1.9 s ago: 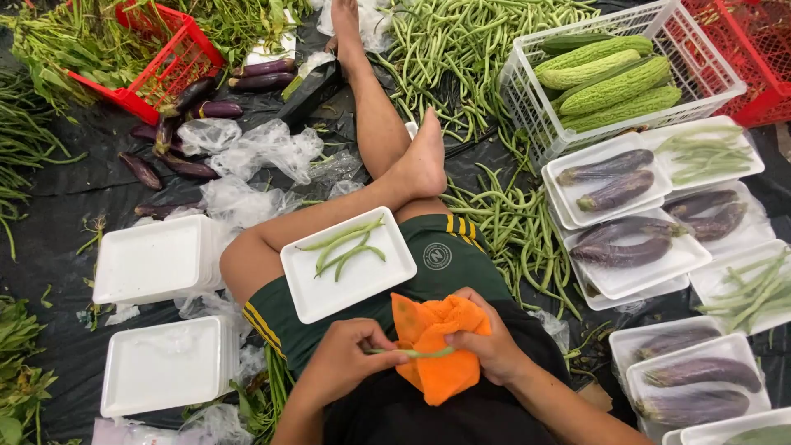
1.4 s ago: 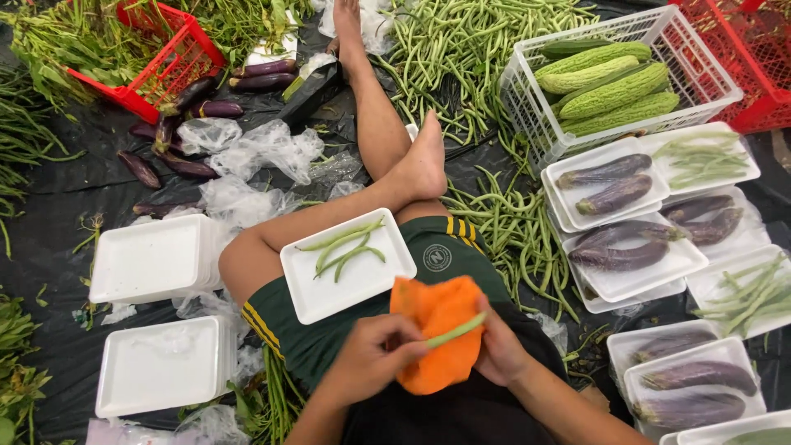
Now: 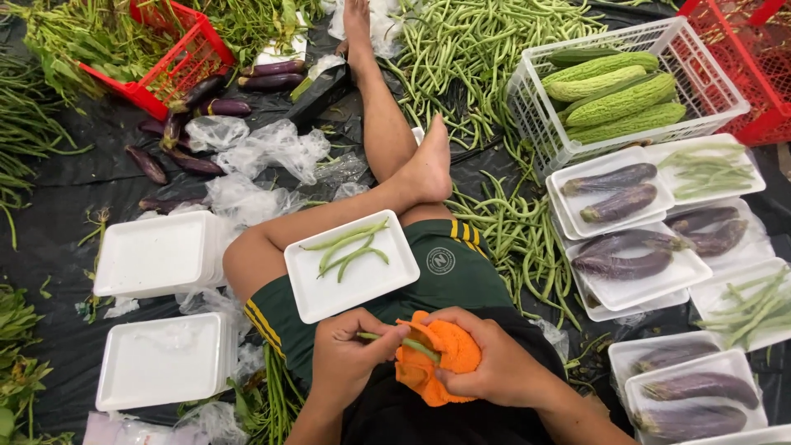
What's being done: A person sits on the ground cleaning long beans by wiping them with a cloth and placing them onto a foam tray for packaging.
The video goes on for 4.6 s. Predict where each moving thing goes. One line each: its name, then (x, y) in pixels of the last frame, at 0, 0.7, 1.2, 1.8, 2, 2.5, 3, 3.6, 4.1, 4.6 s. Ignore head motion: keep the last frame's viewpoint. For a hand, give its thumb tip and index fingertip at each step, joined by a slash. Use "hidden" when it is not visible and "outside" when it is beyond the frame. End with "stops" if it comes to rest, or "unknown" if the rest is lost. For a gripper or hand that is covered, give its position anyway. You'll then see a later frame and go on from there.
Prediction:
orange cloth: (441, 357) (457, 342) (455, 324) (462, 331) (464, 327) (468, 301) (492, 316) (532, 280) (489, 317) (473, 342)
green bean: (405, 342) (345, 304) (423, 330) (416, 314) (411, 304) (493, 324) (457, 336) (423, 273) (428, 299) (434, 326)
left hand: (400, 333)/(391, 343) (351, 301)/(348, 294) (449, 345)/(448, 337) (428, 331)/(427, 310) (432, 326)/(439, 311) (472, 336)/(467, 327) (460, 348)/(459, 340) (414, 308)/(417, 307) (453, 346)/(452, 347) (449, 335)/(427, 321)
right hand: (444, 378)/(426, 331) (463, 357)/(457, 311) (452, 386)/(451, 299) (453, 362)/(451, 307) (452, 357)/(449, 303) (484, 370)/(475, 300) (488, 325)/(499, 306) (517, 324)/(512, 280) (496, 320)/(491, 306) (455, 349)/(460, 334)

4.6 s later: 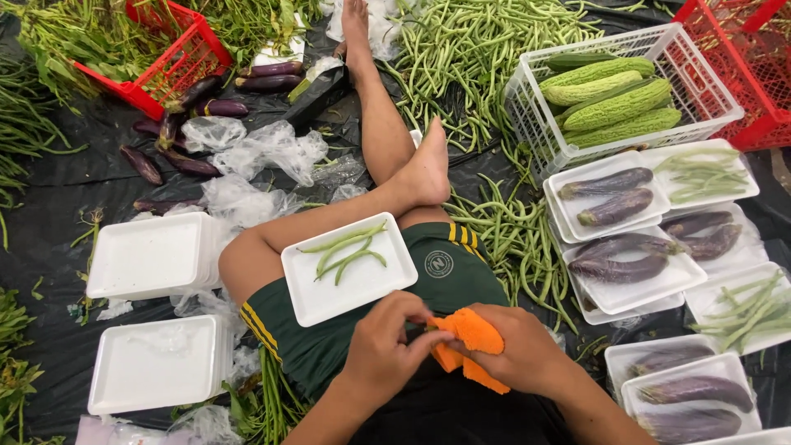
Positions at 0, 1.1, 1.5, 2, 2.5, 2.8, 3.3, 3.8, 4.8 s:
orange cloth: (470, 341) (479, 334) (509, 282) (529, 282) (462, 319) (460, 331) (451, 340) (493, 306) (513, 294)
green bean: (431, 325) (434, 324) (450, 267) (464, 304) (445, 320) (425, 325) (395, 302) (367, 281) (485, 308)
left hand: (447, 334)/(425, 320) (416, 332)/(416, 326) (419, 300)/(418, 297) (452, 327)/(443, 336) (452, 331)/(454, 333) (431, 329)/(432, 322) (434, 351)/(435, 344) (324, 299)/(318, 300) (451, 339)/(444, 342)
right hand: (452, 348)/(457, 334) (473, 345)/(470, 323) (530, 305)/(515, 279) (540, 288)/(547, 257) (457, 356)/(450, 293) (469, 341)/(450, 310) (461, 350)/(440, 319) (497, 323)/(496, 281) (514, 302)/(527, 274)

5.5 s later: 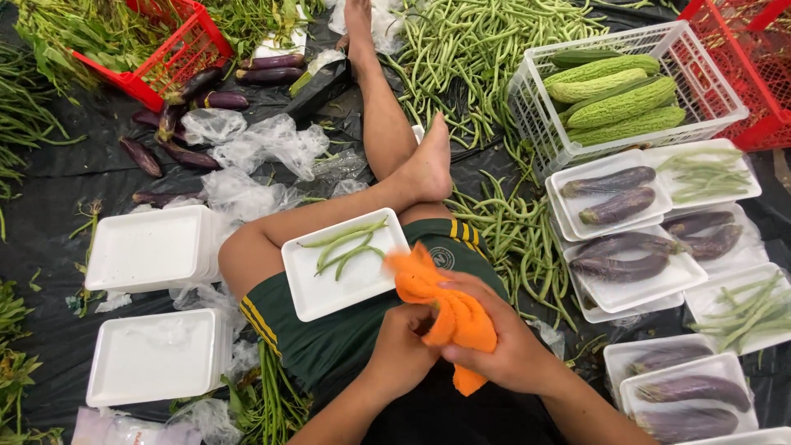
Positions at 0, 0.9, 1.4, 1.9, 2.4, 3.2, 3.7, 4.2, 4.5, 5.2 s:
orange cloth: (451, 315) (464, 335) (461, 332) (484, 325) (478, 329) (473, 332) (476, 336) (478, 349) (478, 349) (548, 282)
green bean: hidden hidden (419, 325) (375, 286) (338, 253) (343, 264) stops
green bean: hidden hidden hidden hidden hidden hidden hidden (522, 277) (449, 308) (433, 302)
left hand: (446, 345)/(451, 334) (435, 332)/(430, 334) (406, 328)/(400, 332) (318, 305)/(319, 304) (327, 275)/(321, 282) (451, 343)/(446, 320) (441, 331)/(434, 338) (458, 319)/(444, 267) (445, 316)/(453, 308) (402, 302)/(415, 291)
right hand: (447, 354)/(438, 288) (458, 344)/(456, 329) (465, 345)/(451, 328) (488, 330)/(483, 315) (473, 332)/(474, 324) (495, 242)/(497, 236) (499, 268)/(501, 261) (545, 307)/(544, 290) (480, 328)/(479, 317) (571, 292)/(572, 266)

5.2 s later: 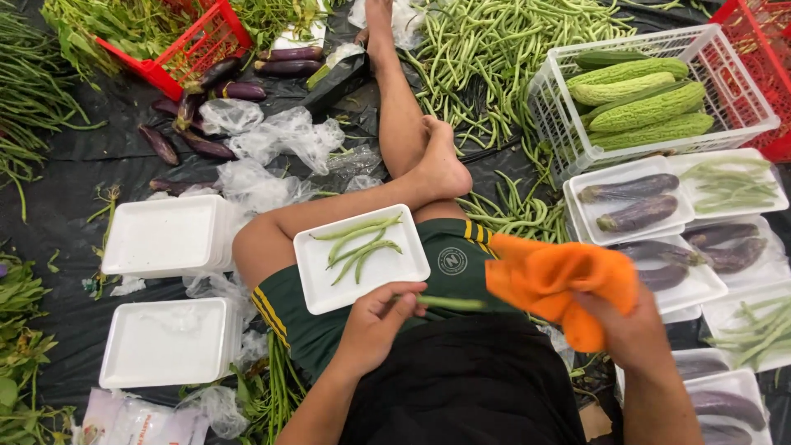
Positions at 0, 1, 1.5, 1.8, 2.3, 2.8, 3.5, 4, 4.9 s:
orange cloth: (562, 287) (473, 343) (475, 346) (508, 325) (475, 312) (520, 284) (608, 259) (488, 309) (476, 336)
green bean: (442, 302) (439, 317) (437, 326) (395, 283) (498, 271) (490, 311) (481, 295) (506, 294) (429, 277)
left hand: (411, 300)/(425, 290) (440, 343)/(452, 330) (425, 329)/(422, 320) (344, 297)/(342, 297) (464, 329)/(468, 324) (465, 340)/(461, 334) (460, 326)/(463, 329) (475, 336)/(475, 342) (437, 331)/(443, 329)
right hand: (585, 298)/(586, 270) (470, 365)/(461, 312) (472, 370)/(458, 322) (504, 341)/(496, 298) (474, 317)/(472, 290) (536, 285)/(538, 248) (637, 253)/(587, 200) (493, 322)/(489, 296) (468, 353)/(463, 332)

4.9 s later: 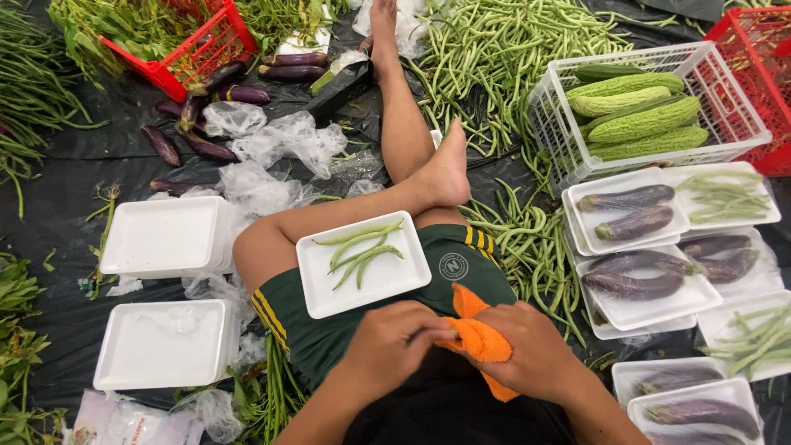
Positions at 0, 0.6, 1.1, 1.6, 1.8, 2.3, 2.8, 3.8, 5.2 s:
orange cloth: (480, 340) (523, 302) (504, 329) (468, 355) (474, 360) (481, 360) (479, 359) (481, 334) (520, 387)
green bean: (427, 281) (388, 272) (391, 281) (381, 280) stops
left hand: (441, 335)/(446, 332) (352, 284)/(353, 281) (378, 291)/(372, 274) (456, 356)/(454, 312) (469, 346)/(442, 334) (454, 356)/(459, 333) (451, 353)/(458, 330) (456, 336)/(466, 303) (449, 315)/(461, 300)
right hand: (471, 358)/(466, 337) (510, 310)/(519, 295) (495, 342)/(500, 304) (471, 361)/(462, 319) (474, 366)/(462, 314) (516, 266)/(512, 265) (526, 300)/(522, 267) (569, 288)/(565, 288) (544, 376)/(521, 371)

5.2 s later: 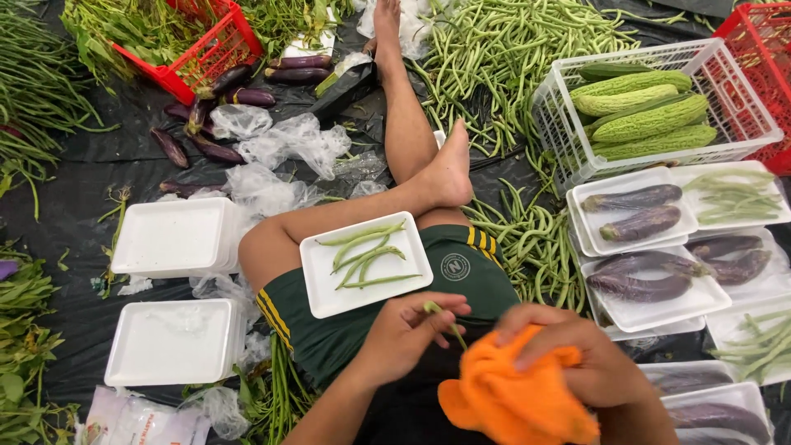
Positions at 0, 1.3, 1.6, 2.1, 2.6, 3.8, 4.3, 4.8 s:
orange cloth: (519, 389) (471, 332) (474, 330) (478, 335) (497, 338) (463, 335) (488, 327) (506, 323)
green bean: (445, 323) (492, 345) (476, 334) (474, 331) (405, 315) (534, 345) (545, 323) (514, 337)
left hand: (449, 317)/(462, 302) (475, 353)/(475, 341) (471, 347)/(468, 333) (473, 347)/(467, 339) (394, 298)/(397, 281) (490, 362)/(478, 369) (487, 357)/(482, 357) (485, 366)/(475, 369)
right hand: (544, 379)/(520, 373) (472, 353)/(463, 307) (463, 379)/(461, 310) (471, 361)/(480, 325) (500, 347)/(497, 313) (498, 370)/(498, 305) (511, 332)/(515, 311) (528, 328)/(536, 305)

